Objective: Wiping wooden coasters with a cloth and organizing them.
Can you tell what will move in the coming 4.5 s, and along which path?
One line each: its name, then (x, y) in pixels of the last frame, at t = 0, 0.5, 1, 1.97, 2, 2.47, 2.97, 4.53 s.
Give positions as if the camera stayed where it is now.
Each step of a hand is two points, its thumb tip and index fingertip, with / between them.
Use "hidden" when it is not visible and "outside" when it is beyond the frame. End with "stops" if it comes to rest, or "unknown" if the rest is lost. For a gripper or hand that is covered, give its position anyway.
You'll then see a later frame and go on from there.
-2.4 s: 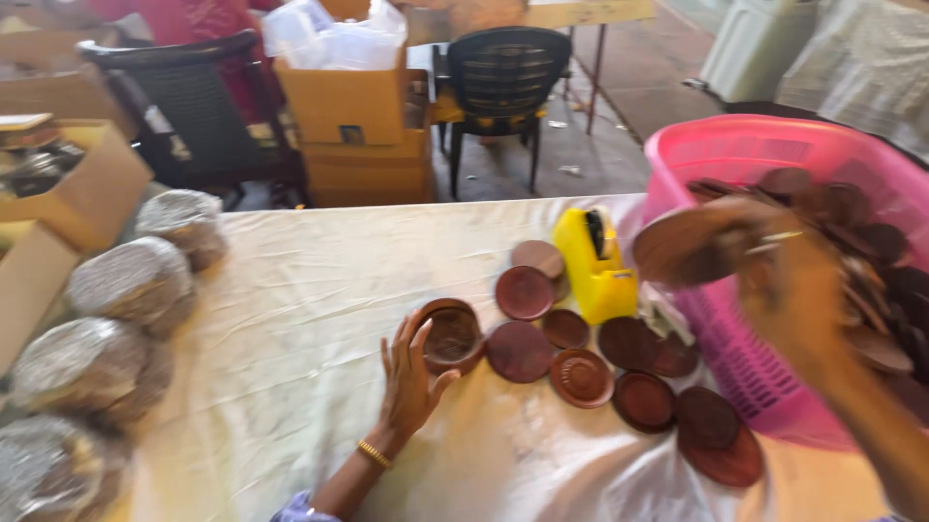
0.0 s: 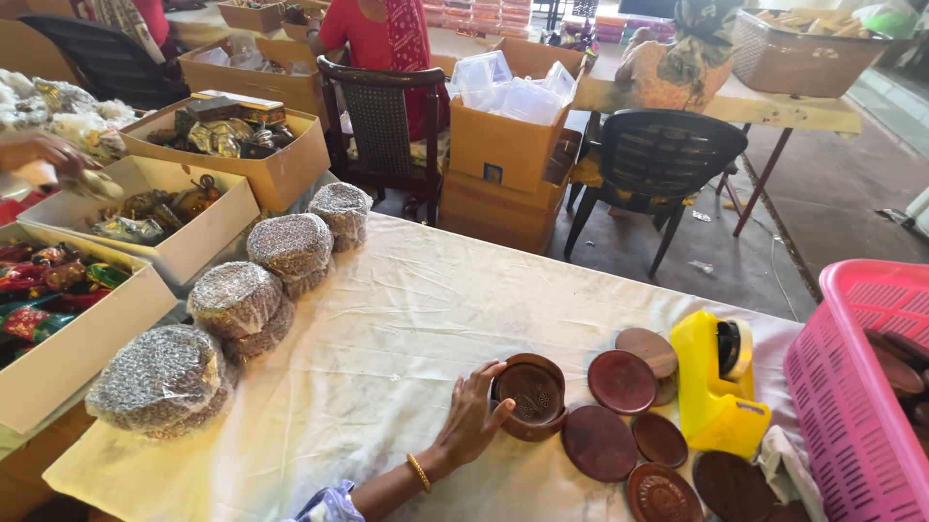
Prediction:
light brown wooden coaster: hidden hidden hidden outside outside outside (898, 371) (554, 390)
left hand: (514, 399)/(501, 362) (512, 402)/(497, 361) (497, 397)/(484, 356) (492, 396)/(482, 357) (493, 396)/(482, 357) (494, 398)/(483, 358) (505, 398)/(487, 355) (477, 390)/(447, 339)

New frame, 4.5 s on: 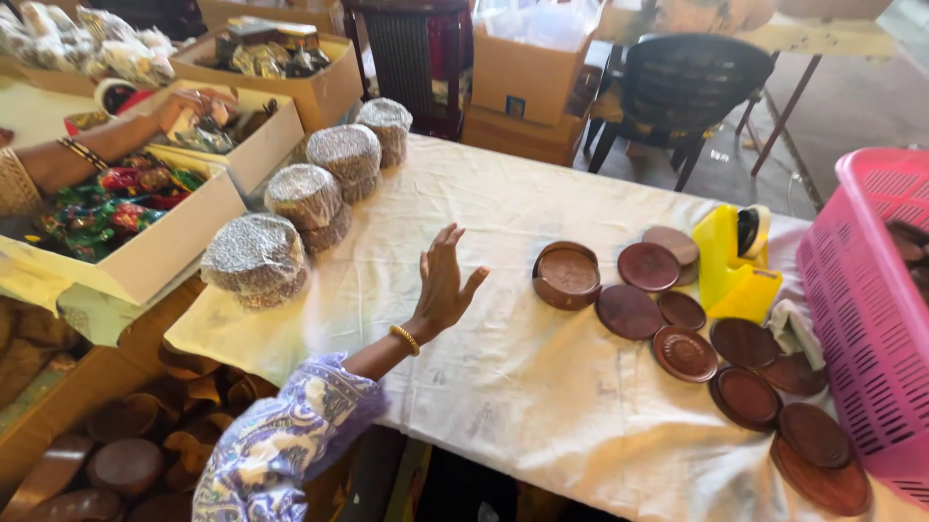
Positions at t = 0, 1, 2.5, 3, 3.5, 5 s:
large maroon wooden coaster: (629, 310) (629, 310) (610, 291) (596, 243) (552, 251) (652, 302)
reddish rimmed wooden coaster: (647, 267) (647, 267) (647, 267) (647, 267) (647, 267) (620, 254)
pinkish brown wooden coaster: (669, 244) (669, 244) (669, 244) (669, 244) (669, 244) (649, 241)
left hand: (488, 270)/(460, 229) (522, 240)/(503, 225) (539, 255)/(515, 230) (532, 247)/(512, 228) (535, 247)/(513, 234) (526, 249)/(508, 235)
right hand: (835, 491)/(802, 488) (623, 278)/(637, 267) (574, 316)/(613, 271) (631, 236)/(626, 244) (580, 252)/(585, 256) (606, 226)/(648, 213)

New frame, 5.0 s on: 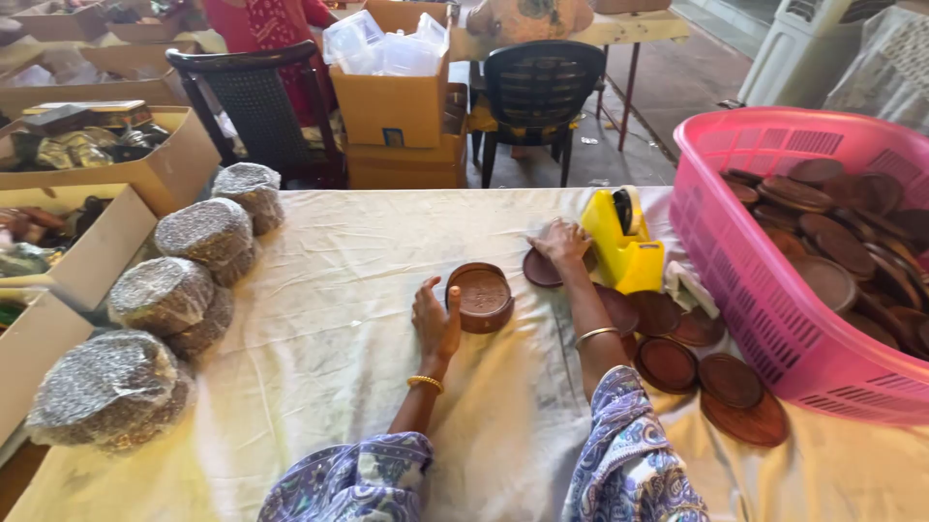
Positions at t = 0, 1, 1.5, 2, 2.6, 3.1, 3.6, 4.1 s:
reddish rimmed wooden coaster: (547, 267) (528, 319) stops
pinkish brown wooden coaster: (569, 244) (483, 290) (473, 293) stops
floral carved wooden coaster: (582, 264) (582, 264) (582, 264) (582, 264) (568, 273) (566, 277) (469, 281) (468, 287)
left hand: (457, 287)/(435, 276) (446, 281)/(429, 270) (448, 285)/(434, 287) (446, 287)/(434, 297) (426, 284)/(426, 286) (424, 284)/(422, 283) (420, 282)/(420, 281) (440, 289)/(436, 278)
right hand: (527, 239)/(561, 216) (511, 282)/(522, 266) (488, 287)/(500, 294) (512, 257)/(528, 267) (567, 282)/(565, 270) (559, 282)/(576, 256) (492, 305)/(477, 289) (485, 278)/(493, 269)

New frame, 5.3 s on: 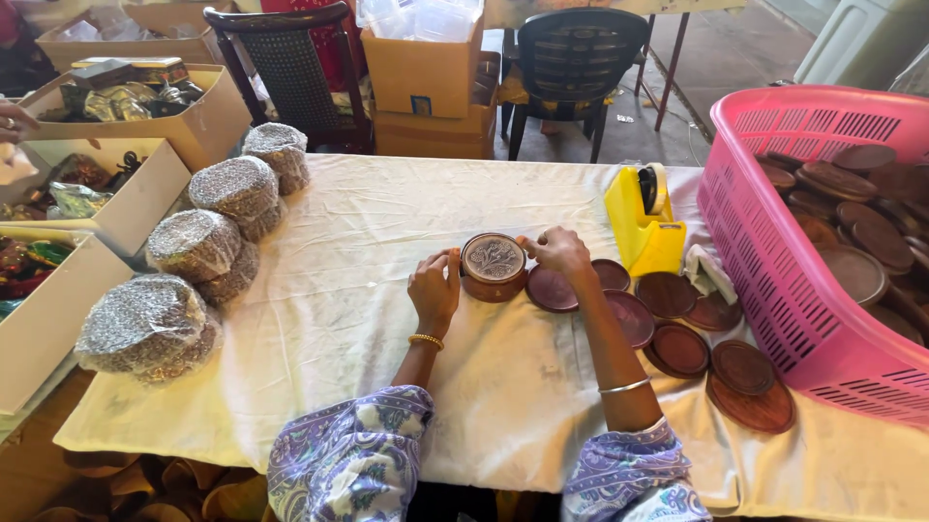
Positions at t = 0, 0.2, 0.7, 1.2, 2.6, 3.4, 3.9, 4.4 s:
pinkish brown wooden coaster: (494, 265) (494, 265) (494, 265) (494, 265) (564, 208) (589, 236) (588, 247) (588, 247)
floral carved wooden coaster: (493, 257) (493, 257) (493, 257) (461, 240) (494, 259) (490, 256) stops
left hand: (456, 249)/(455, 256) (456, 251)/(455, 253) (467, 256)/(458, 261) (431, 248)/(434, 252) (495, 272)/(484, 255) (505, 292)/(457, 237) (500, 296)/(451, 248) (500, 289)/(450, 247)
right hand: (515, 239)/(534, 259) (511, 245)/(536, 262) (508, 253)/(533, 260) (508, 251)/(535, 259) (581, 195)/(593, 198) (605, 226)/(627, 217) (504, 244)/(529, 255) (507, 243)/(523, 260)

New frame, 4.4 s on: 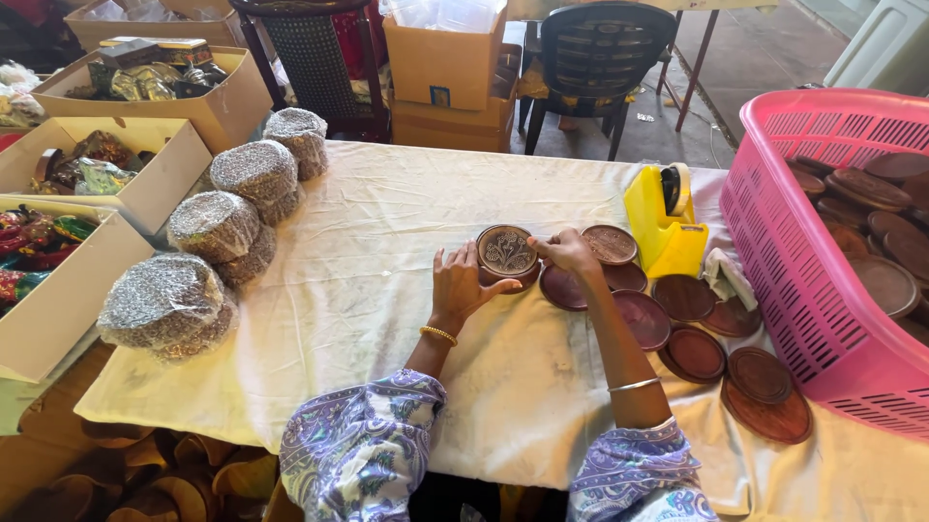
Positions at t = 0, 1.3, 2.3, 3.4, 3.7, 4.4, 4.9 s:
round wooden coaster holder: (508, 261) (508, 261) (508, 261) (505, 264) (504, 263) (517, 261) (530, 262)
pinkish brown wooden coaster: (608, 244) (608, 244) (600, 250) (505, 255) (504, 256) (518, 254) (531, 256)
floral carved wooden coaster: (508, 249) (579, 214) (580, 237) (574, 242) (575, 240) (579, 289) (600, 293)
left hand: (520, 287)/(469, 242) (492, 254)/(498, 248) (468, 247)/(469, 241) (525, 290)/(472, 233) (523, 293)/(467, 234) (537, 293)/(477, 229) (542, 287)/(488, 223)
right hand: (527, 240)/(542, 258) (575, 213)/(575, 204) (562, 268)/(604, 223) (545, 254)/(581, 235) (556, 249)/(608, 215) (571, 322)/(591, 259) (595, 340)/(604, 260)

